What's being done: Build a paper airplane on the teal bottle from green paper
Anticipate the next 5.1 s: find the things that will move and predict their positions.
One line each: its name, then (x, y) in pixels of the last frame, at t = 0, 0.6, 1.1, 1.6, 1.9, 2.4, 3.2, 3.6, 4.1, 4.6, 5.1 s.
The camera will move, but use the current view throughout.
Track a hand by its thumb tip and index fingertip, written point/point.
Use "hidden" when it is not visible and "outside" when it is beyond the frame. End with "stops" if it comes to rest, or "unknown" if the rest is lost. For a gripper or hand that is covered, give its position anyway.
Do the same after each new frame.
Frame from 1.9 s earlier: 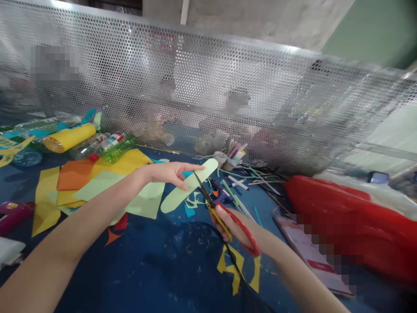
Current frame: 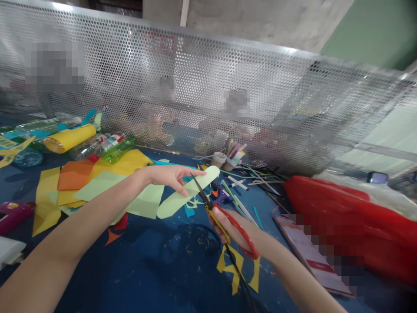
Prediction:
red and yellow scissors: (219, 216) (219, 216) (218, 214) (218, 213) (218, 213) (236, 213) hidden hidden (249, 205) stops
long rounded light green paper strip: (183, 195) (183, 195) (182, 196) (180, 195) (180, 195) (174, 200) (187, 223) (192, 227) (192, 230) (188, 231) (186, 214)
short light green paper offcut: hidden hidden hidden hidden hidden (201, 178) (210, 194) (232, 187) (235, 185) (243, 180) (235, 195)
left hand: (188, 197)/(210, 171) (189, 198)/(211, 173) (187, 198)/(209, 172) (186, 197)/(208, 173) (185, 196)/(206, 173) (184, 197)/(204, 173) (197, 219)/(211, 188) (199, 220)/(208, 203) (197, 211)/(200, 214) (201, 215)/(195, 211) (217, 261)/(196, 233)
right hand: (210, 209)/(215, 228) (210, 206)/(216, 228) (211, 206)/(215, 228) (209, 206)/(217, 226) (209, 204)/(220, 226) (221, 213)/(235, 224) (223, 193)/(222, 203) (234, 194)/(234, 190) (240, 188)/(238, 183) (249, 182)/(246, 178) (244, 185)/(242, 185)

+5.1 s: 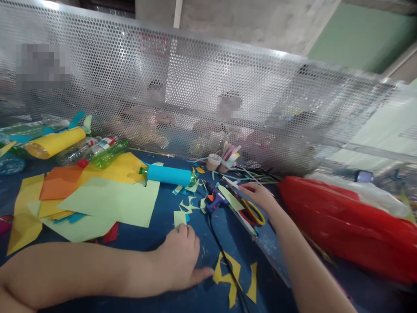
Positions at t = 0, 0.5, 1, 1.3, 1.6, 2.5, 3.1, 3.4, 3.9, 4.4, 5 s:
long rounded light green paper strip: (180, 222) (182, 245) (182, 245) (182, 245) (182, 245) (174, 231) (174, 238) stops
white marker pen: (233, 184) (239, 171) (196, 201) (199, 208) (202, 209) (184, 214) (180, 220) (178, 221) (176, 222) (177, 219) (178, 218)
left hand: (213, 272)/(192, 241) (211, 221)/(203, 208) (201, 206)/(202, 209) (199, 213)/(200, 216) (201, 213)/(200, 218) (199, 277)/(185, 243) (208, 310)/(186, 246) (208, 308)/(186, 246) stops
right hand: (240, 188)/(238, 188) (253, 174)/(248, 173) (203, 192)/(206, 199) (196, 200)/(203, 210) (199, 200)/(205, 211) (186, 212)/(191, 216) (181, 219)/(190, 226) (179, 221)/(189, 227) (179, 222)/(188, 228) (182, 218)/(191, 225) (187, 217)/(196, 224)

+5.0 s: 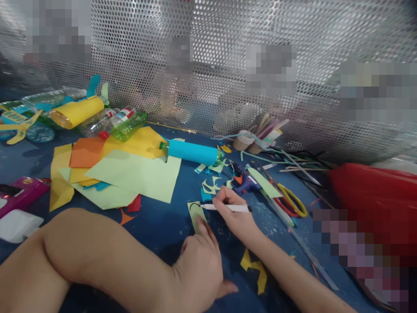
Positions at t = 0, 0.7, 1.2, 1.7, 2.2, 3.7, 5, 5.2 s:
long rounded light green paper strip: (197, 218) (197, 218) (197, 219) (197, 219) (208, 233) stops
white marker pen: (226, 208) (224, 208) (219, 210) (221, 209) (258, 183) (218, 186) (217, 188) (259, 168)
left hand: (232, 285)/(208, 225) (232, 286)/(208, 225) (232, 285)/(208, 224) (233, 286)/(208, 226) (226, 223)/(219, 215) (207, 146)/(213, 169) (199, 145)/(208, 166) (217, 166)/(204, 174)
right hand: (213, 198)/(223, 206) (208, 198)/(216, 205) (204, 203)/(214, 208) (206, 199)/(217, 206) (255, 172)/(254, 182) (231, 180)/(232, 188) (231, 178)/(229, 187) (260, 173)/(257, 168)

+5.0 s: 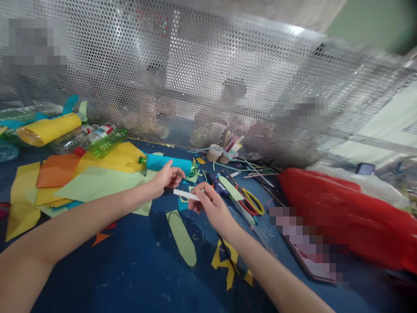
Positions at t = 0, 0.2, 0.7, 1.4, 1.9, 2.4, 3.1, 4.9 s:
red and yellow scissors: (247, 199) (247, 199) (247, 199) (246, 196) (251, 176) (226, 180) (211, 196) (213, 195)
long rounded light green paper strip: (182, 238) (182, 238) (182, 238) (169, 224) (193, 183) (197, 188) (192, 178) (191, 179)
white marker pen: (188, 196) (221, 176) (242, 178) (234, 174) stops
left hand: (174, 159)/(183, 177) (189, 176)/(179, 185) (181, 229)/(177, 210) (171, 213)/(185, 207) (195, 179)/(198, 164) (205, 180)/(203, 178) (203, 165)/(201, 170) (204, 168)/(201, 172)
right hand: (198, 186)/(198, 194) (223, 180)/(221, 177) (244, 181)/(242, 177) (244, 197)/(248, 202) (239, 181)/(241, 187) (198, 189)/(210, 188) (204, 188)/(203, 205) (208, 185)/(212, 204)

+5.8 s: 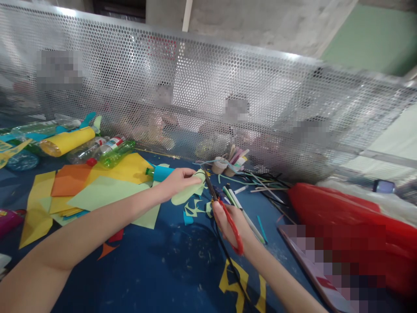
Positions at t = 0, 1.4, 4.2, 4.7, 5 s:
long rounded light green paper strip: (189, 190) (186, 175) (188, 172) (189, 168) (189, 168)
right hand: (212, 200)/(220, 220) (213, 206)/(210, 228) (215, 201)/(218, 222) stops

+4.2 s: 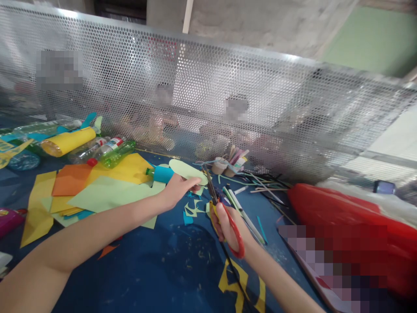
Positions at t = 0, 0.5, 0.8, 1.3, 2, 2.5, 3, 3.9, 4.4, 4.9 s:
red and yellow scissors: (219, 211) (219, 211) (218, 211) (218, 211) (231, 194) (248, 206) stops
long rounded light green paper strip: (188, 172) (189, 169) (189, 168) (189, 166) (202, 194) (199, 194) (199, 199) (203, 202) (204, 204) (206, 205)
left hand: (203, 179)/(200, 185) (201, 178)/(200, 181) (200, 177)/(200, 179) (199, 176)/(198, 177) (208, 211)/(209, 208) (206, 196)/(208, 203) (207, 203)/(206, 197) (203, 198)/(208, 211) (208, 213)/(212, 216) (209, 212)/(212, 218)
right hand: (215, 201)/(218, 222) (214, 201)/(218, 223) (213, 201)/(218, 223) (211, 202)/(218, 225) (218, 196)/(225, 205) (247, 203)/(251, 208) (213, 207)/(208, 197) (205, 206)/(209, 210) (207, 204)/(209, 202) (211, 202)/(211, 206)

